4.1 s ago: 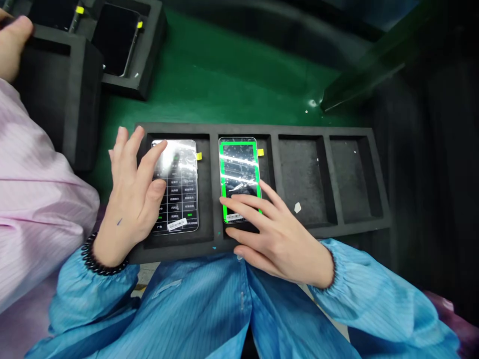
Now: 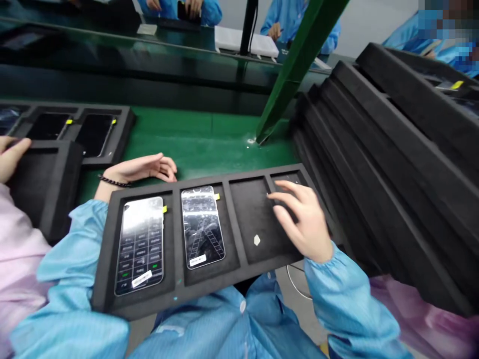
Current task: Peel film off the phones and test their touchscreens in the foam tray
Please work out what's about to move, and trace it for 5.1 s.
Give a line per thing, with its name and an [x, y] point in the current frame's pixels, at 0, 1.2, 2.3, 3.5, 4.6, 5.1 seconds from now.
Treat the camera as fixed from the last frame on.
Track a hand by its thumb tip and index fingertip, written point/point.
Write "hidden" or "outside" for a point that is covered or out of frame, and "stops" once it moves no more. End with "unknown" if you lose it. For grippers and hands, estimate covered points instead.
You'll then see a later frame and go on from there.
left hand: [165, 155]/[171, 174] [158, 156]/[173, 161] [160, 155]/[173, 161] [160, 153]/[174, 160] [152, 152]/[171, 156] [153, 151]/[169, 156]
right hand: [276, 207]/[270, 200] [185, 300]/[188, 269] [197, 238]/[198, 224] [212, 204]/[204, 193] [148, 227]/[138, 217] [143, 220]/[132, 199]

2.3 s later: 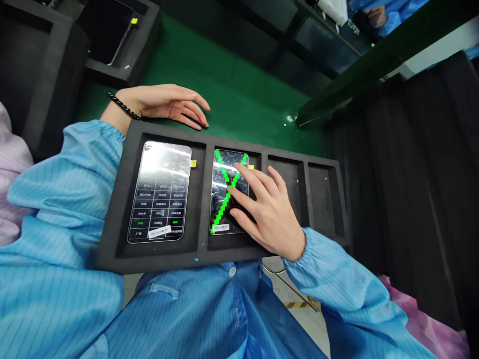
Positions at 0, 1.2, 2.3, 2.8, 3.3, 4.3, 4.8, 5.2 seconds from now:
left hand: [200, 98]/[208, 112] [201, 95]/[209, 111] [193, 89]/[208, 104] [195, 88]/[207, 104] [194, 86]/[207, 105] [199, 89]/[210, 105] [178, 68]/[187, 96] [183, 158]/[179, 153]
right hand: [231, 209]/[229, 194] [252, 177]/[242, 162] [179, 182]/[165, 166] [179, 172]/[167, 142] [186, 183]/[178, 160] [174, 250]/[176, 256] [289, 222]/[261, 214] [315, 223]/[305, 214]

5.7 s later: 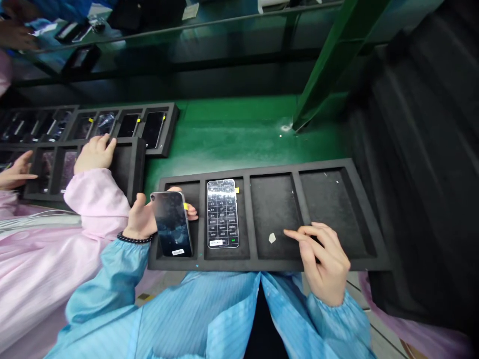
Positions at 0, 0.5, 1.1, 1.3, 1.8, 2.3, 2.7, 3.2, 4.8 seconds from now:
smartphone with yellow tab and dark corner sticker: [172, 224] [261, 210] [271, 203] [270, 200] [269, 198] [271, 199] [270, 199] [268, 198] [266, 203]
left hand: [139, 197]/[180, 195] [251, 130]/[301, 170] [268, 140]/[305, 169] [260, 140]/[293, 164] [263, 138]/[276, 166] [267, 135]/[308, 162] [260, 135]/[298, 161] [261, 134]/[293, 146] [265, 139]/[296, 158]
right hand: [302, 240]/[287, 233] [313, 239]/[327, 207] [270, 238]/[309, 198] [268, 240]/[303, 192] [273, 243]/[302, 194] [285, 237]/[316, 196] [236, 233]/[240, 202] [235, 240]/[238, 206] unknown

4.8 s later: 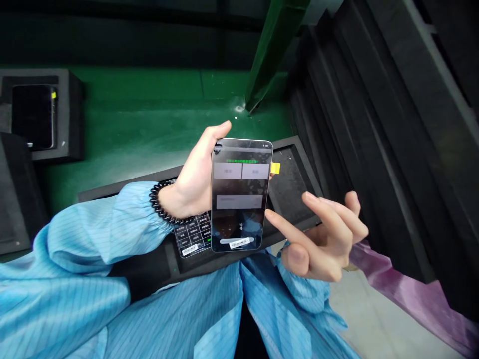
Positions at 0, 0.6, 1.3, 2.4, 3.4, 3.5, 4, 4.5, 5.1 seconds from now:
smartphone with yellow tab and dark corner sticker: [240, 194] [242, 199] [240, 195] [239, 199] [238, 201] [234, 203] [223, 223] [228, 225] [125, 229]
left hand: [227, 122]/[263, 142] [234, 129]/[269, 142] [230, 127]/[262, 133] [231, 126]/[265, 144] [236, 135]/[270, 158] [232, 142]/[269, 168] [212, 177]/[243, 192] [213, 176]/[248, 190] [13, 172]/[128, 176]

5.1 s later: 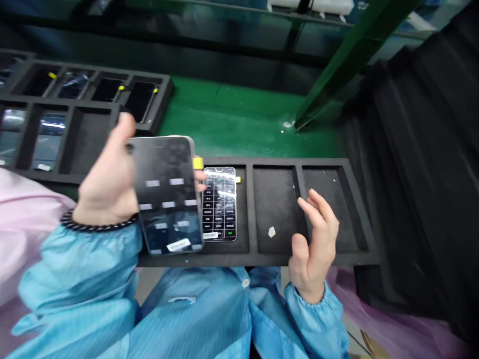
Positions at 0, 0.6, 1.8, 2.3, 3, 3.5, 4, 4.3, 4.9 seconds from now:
right hand: [297, 232]/[301, 199] [266, 215]/[257, 196] [230, 204]/[219, 184] [227, 205]/[220, 175] [230, 200]/[225, 171] [255, 208]/[254, 178] [256, 208]/[255, 177] [256, 205]/[255, 176] [250, 206]/[242, 180]

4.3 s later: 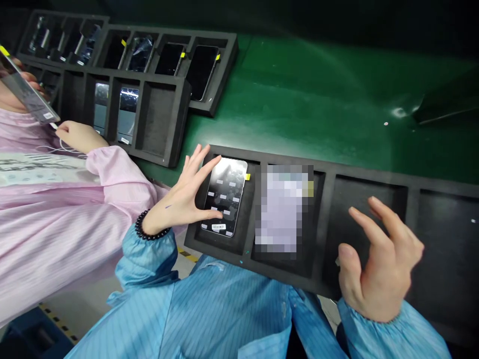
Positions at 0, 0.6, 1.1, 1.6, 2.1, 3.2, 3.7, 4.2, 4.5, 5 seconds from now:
left hand: [224, 212]/[221, 159] [220, 211]/[224, 179] [222, 221]/[229, 182] [200, 219]/[213, 193] [225, 231]/[234, 196] [194, 251]/[204, 211] [196, 260]/[211, 216] [187, 270]/[199, 232] [195, 277]/[207, 235] [188, 282]/[202, 236]
right hand: [340, 240]/[358, 208] [323, 231]/[324, 201] [311, 221]/[311, 198] [313, 214]/[303, 192] [308, 215]/[302, 193] [295, 223]/[293, 199] [303, 226]/[292, 206] [300, 231]/[289, 203] [300, 244]/[282, 219] [298, 249]/[277, 231]

